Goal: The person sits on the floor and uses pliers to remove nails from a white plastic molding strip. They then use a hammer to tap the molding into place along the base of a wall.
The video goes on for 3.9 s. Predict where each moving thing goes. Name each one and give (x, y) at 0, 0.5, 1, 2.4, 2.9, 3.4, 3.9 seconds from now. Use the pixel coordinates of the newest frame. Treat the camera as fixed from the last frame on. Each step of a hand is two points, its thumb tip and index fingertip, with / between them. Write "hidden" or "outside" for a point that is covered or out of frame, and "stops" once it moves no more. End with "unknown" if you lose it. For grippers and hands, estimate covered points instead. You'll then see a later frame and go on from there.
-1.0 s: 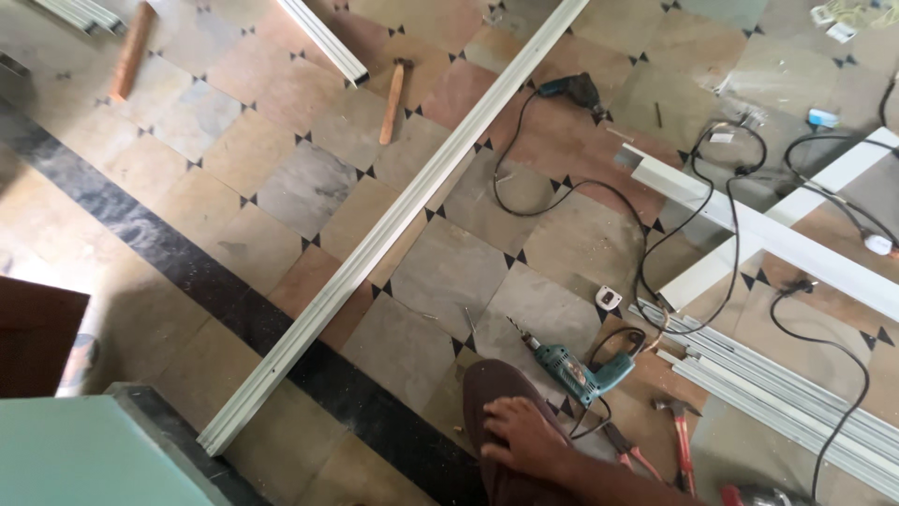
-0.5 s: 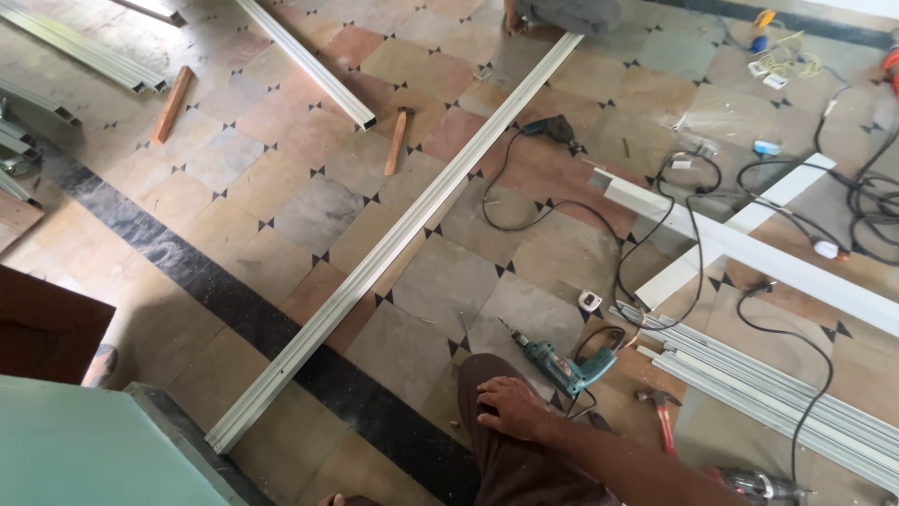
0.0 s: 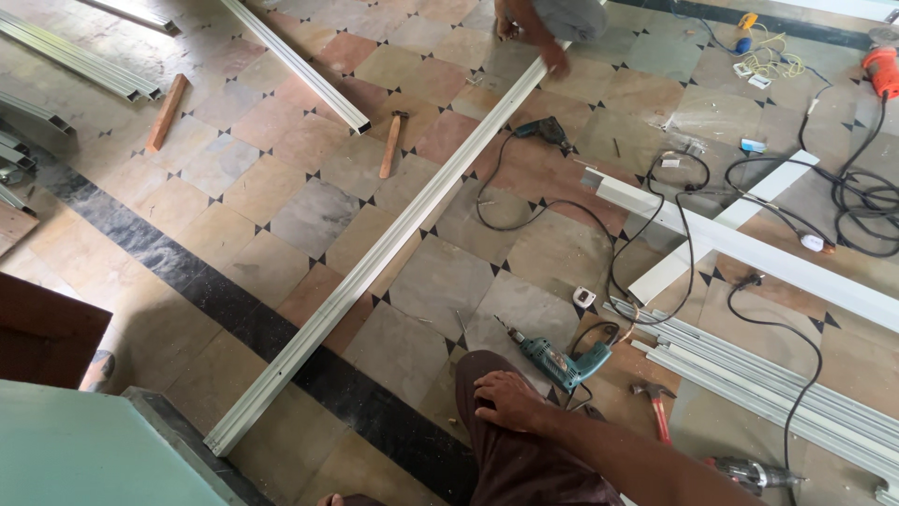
red-handled claw hammer: (660, 415) (660, 415) (660, 415) (660, 415) (660, 415) (608, 348) (599, 345)
left hand: (347, 448)/(335, 446) (343, 451)/(333, 447) (344, 460)/(337, 459) (341, 458)/(337, 458) (332, 469)/(329, 470) (334, 476)/(329, 475) (366, 411)/(336, 424)
right hand: (479, 414)/(477, 397) (479, 409)/(477, 392) (483, 405)/(482, 389) (566, 342)/(573, 340) (589, 376)/(603, 368) (591, 360)/(619, 358) (605, 347)/(611, 354)

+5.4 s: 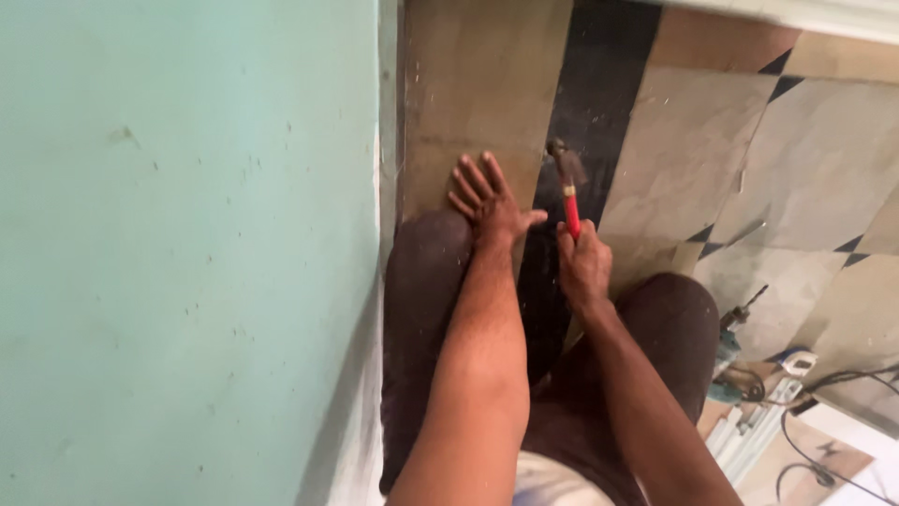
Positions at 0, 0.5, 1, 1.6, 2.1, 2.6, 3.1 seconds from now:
red-handled claw hammer: (570, 201) (604, 219) (621, 273) (603, 200) (595, 222) (569, 192) (813, 381)
right hand: (569, 220)/(575, 228) (580, 235)/(581, 243) (574, 227)/(575, 231) (580, 219)/(582, 231) (568, 217)/(576, 229) (561, 215)/(575, 224) (768, 401)/(789, 394)

